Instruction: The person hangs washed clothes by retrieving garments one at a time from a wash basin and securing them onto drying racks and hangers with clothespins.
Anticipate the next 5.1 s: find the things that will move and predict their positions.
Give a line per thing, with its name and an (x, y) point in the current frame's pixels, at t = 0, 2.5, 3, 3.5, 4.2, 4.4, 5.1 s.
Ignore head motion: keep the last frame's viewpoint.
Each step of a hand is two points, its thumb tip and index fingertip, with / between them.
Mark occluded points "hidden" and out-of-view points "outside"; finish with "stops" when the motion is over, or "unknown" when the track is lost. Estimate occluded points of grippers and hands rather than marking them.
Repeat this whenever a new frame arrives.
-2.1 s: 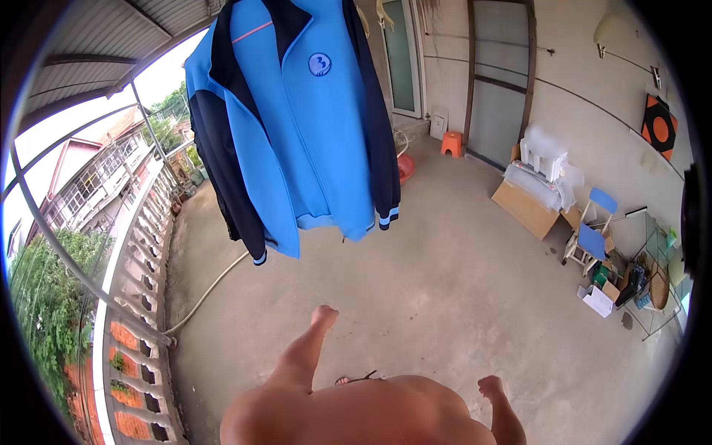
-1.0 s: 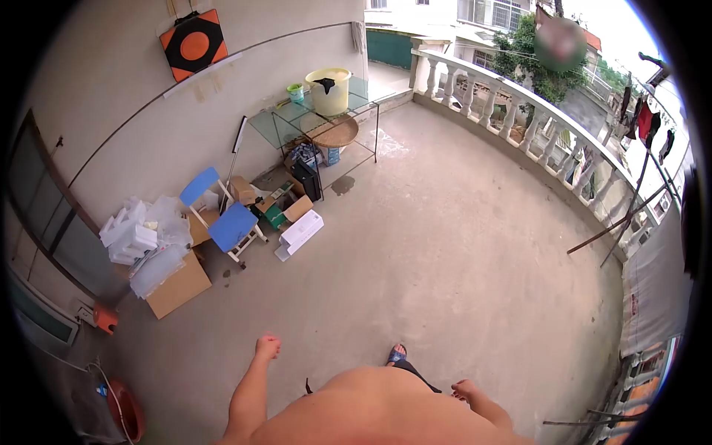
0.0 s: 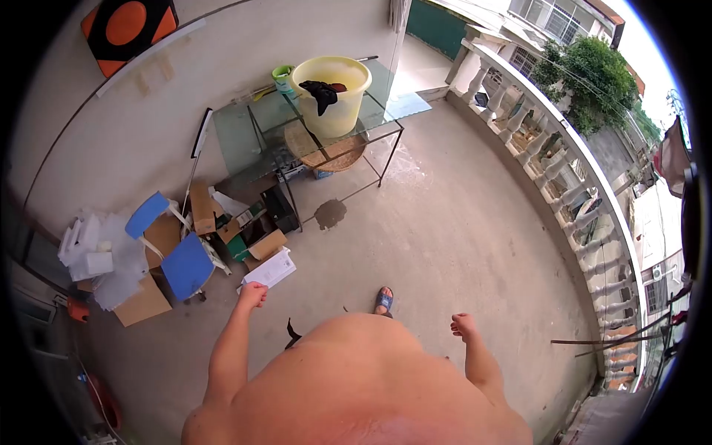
black T-shirt: (320, 93) hidden (180, 115) (170, 299) (176, 344) (197, 353) (241, 385)

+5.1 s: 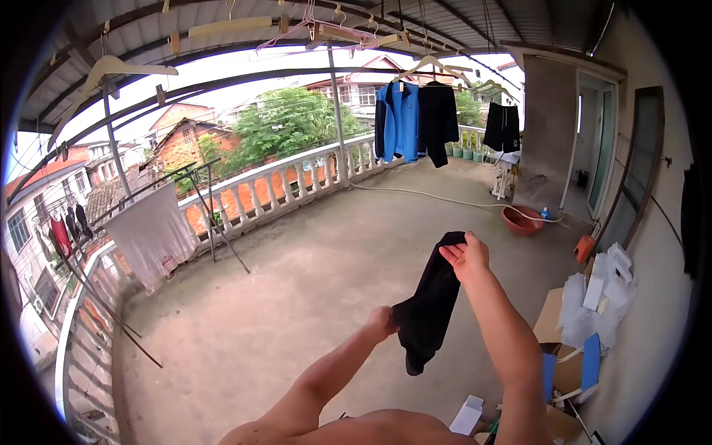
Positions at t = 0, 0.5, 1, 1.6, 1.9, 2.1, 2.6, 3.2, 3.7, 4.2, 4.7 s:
black T-shirt: (428, 308) (396, 290) (387, 273) (359, 247) (340, 250) (333, 256) (340, 243) (334, 237) (307, 242) (305, 254) (307, 259)
left hand: (393, 311)/(399, 311) (369, 260)/(365, 257) (359, 229)/(356, 230) (361, 206)/(353, 205) (318, 220)/(312, 216) (296, 235)/(298, 230) (307, 228)/(310, 230) (310, 210)/(313, 209) (303, 208)/(304, 209) (295, 220)/(296, 220) (297, 223)/(298, 223)
right hand: (469, 230)/(457, 234) (463, 241)/(459, 245) (449, 257)/(447, 264) (367, 242)/(371, 240) (363, 218)/(362, 221) (354, 207)/(356, 211) (352, 205)/(361, 203) (370, 204)/(372, 203) (384, 34)/(383, 36) (356, 29)/(356, 33) (351, 38)/(356, 40)

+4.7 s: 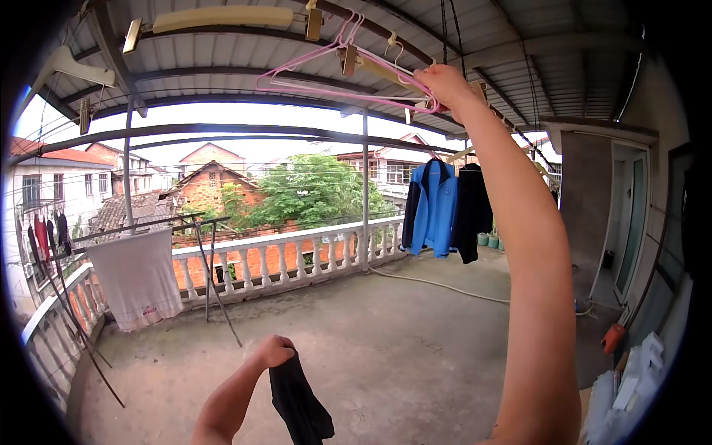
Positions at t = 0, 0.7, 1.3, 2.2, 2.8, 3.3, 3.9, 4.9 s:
black T-shirt: (299, 403) (288, 406) (293, 411) (305, 409) (296, 384) (351, 245) (450, 263) (397, 257)
light pink wire hanger: (354, 73) (360, 71) (393, 43) (504, 117) (477, 93) (468, 85) (503, 96) (498, 91)
darker pink wire hanger: (343, 73) (343, 73) (343, 73) (343, 73) (343, 73) (349, 68) (360, 73) (373, 63)
left hand: (291, 352)/(293, 350) (287, 360)/(289, 358) (286, 364)/(288, 362) (299, 365)/(301, 363) (299, 314)/(306, 307) (377, 85)/(378, 58) (428, 92)/(427, 80) (401, 85)/(394, 75)
right hand: (414, 76)/(419, 83) (430, 59)/(433, 60) (480, 59)/(481, 66) (545, 196)/(539, 199) (542, 172)/(536, 175) (539, 170)/(535, 169) (556, 174)/(552, 176) (557, 158)/(555, 161)

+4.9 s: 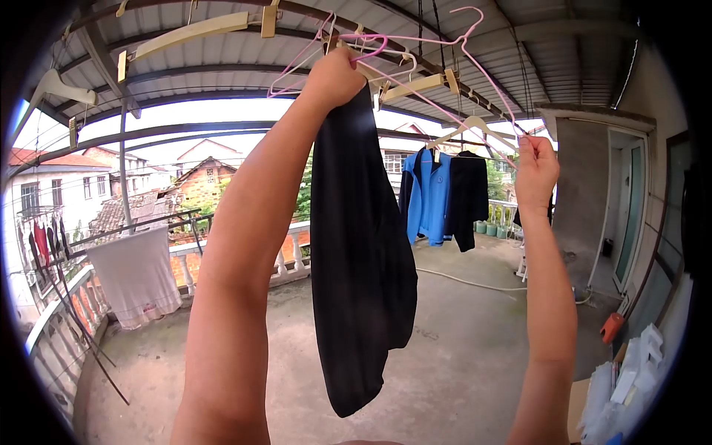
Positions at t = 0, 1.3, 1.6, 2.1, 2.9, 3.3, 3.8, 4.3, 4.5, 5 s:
black T-shirt: (359, 245) (269, 229) (290, 248) (276, 237) (272, 236) (274, 253) (290, 281) (305, 321) (305, 327) (296, 341)
light pink wire hanger: (451, 72) (362, 58) (349, 51) (310, 76) (324, 65) (415, 205) (453, 261) (385, 332) (353, 351) (353, 308)
darker pink wire hanger: (325, 58) (275, 50) (276, 50) (262, 44) (256, 56) (254, 57) (280, 81) hidden hidden hidden
left hand: (355, 76)/(350, 67) (264, 79)/(251, 81) (265, 82)/(254, 82) (257, 71)/(245, 72) (250, 80)/(239, 81) (252, 96)/(242, 96) (281, 157)/(273, 127) (309, 245)/(304, 242) (310, 260)/(306, 256) (310, 283)/(302, 280)
right hand: (526, 138)/(525, 142) (455, 99)/(458, 100) (445, 72)/(449, 74) (420, 109)/(424, 106) (427, 83)/(446, 95) (465, 270)/(465, 287) (459, 349)/(461, 350) (390, 368)/(388, 373) (382, 355)/(376, 365) (389, 293)/(375, 308)

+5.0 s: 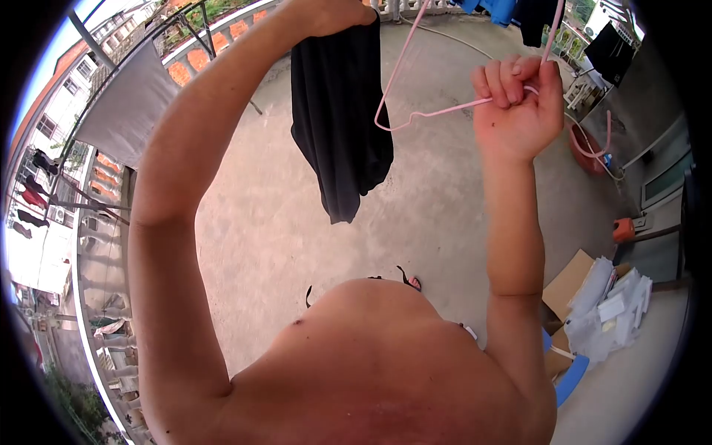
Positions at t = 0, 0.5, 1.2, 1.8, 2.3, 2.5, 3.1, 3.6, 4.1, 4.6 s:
black T-shirt: (339, 117) (343, 137) (419, 98) (462, 47) (450, 67) (456, 62) (448, 35) (458, 21) (451, 8) (461, 3)
light pink wire hanger: (473, 67) (412, 81) (483, 58) (479, 36) (473, 9) outside outside outside outside outside
left hand: (366, 13)/(349, 12) (324, 20)/(309, 23) outside outside (429, 0)/(424, 2) outside outside outside outside outside
right hand: (552, 66)/(521, 80) (446, 81)/(443, 110) (513, 67)/(511, 89) (492, 49)/(491, 64) (474, 9)/(478, 18) outside/(471, 6) (517, 30)/(517, 27) (518, 7)/(518, 6) outside outside

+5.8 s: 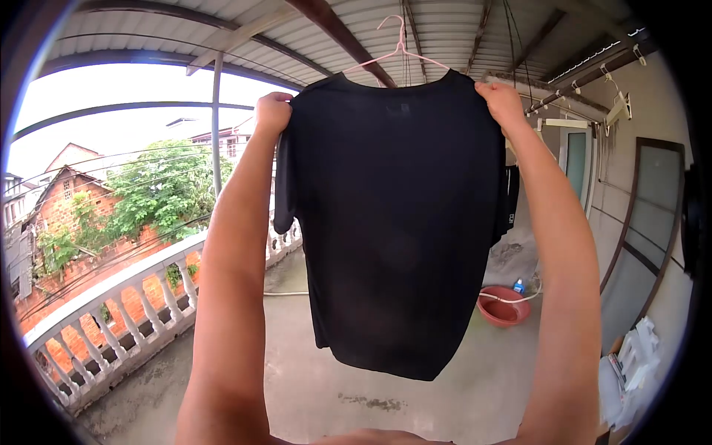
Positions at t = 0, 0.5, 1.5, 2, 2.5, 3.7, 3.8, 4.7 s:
black T-shirt: (392, 217) (368, 215) (338, 247) (374, 282) hidden hidden hidden hidden
light pink wire hanger: (398, 56) (358, 81) hidden hidden hidden hidden hidden hidden
left hand: (285, 109)/(290, 99) (273, 137)/(275, 128) (278, 259)/(278, 262) (330, 402)/(326, 406) outside unknown
right hand: (476, 82)/(482, 99) (427, 99)/(438, 110) (483, 285)/(480, 288) unknown

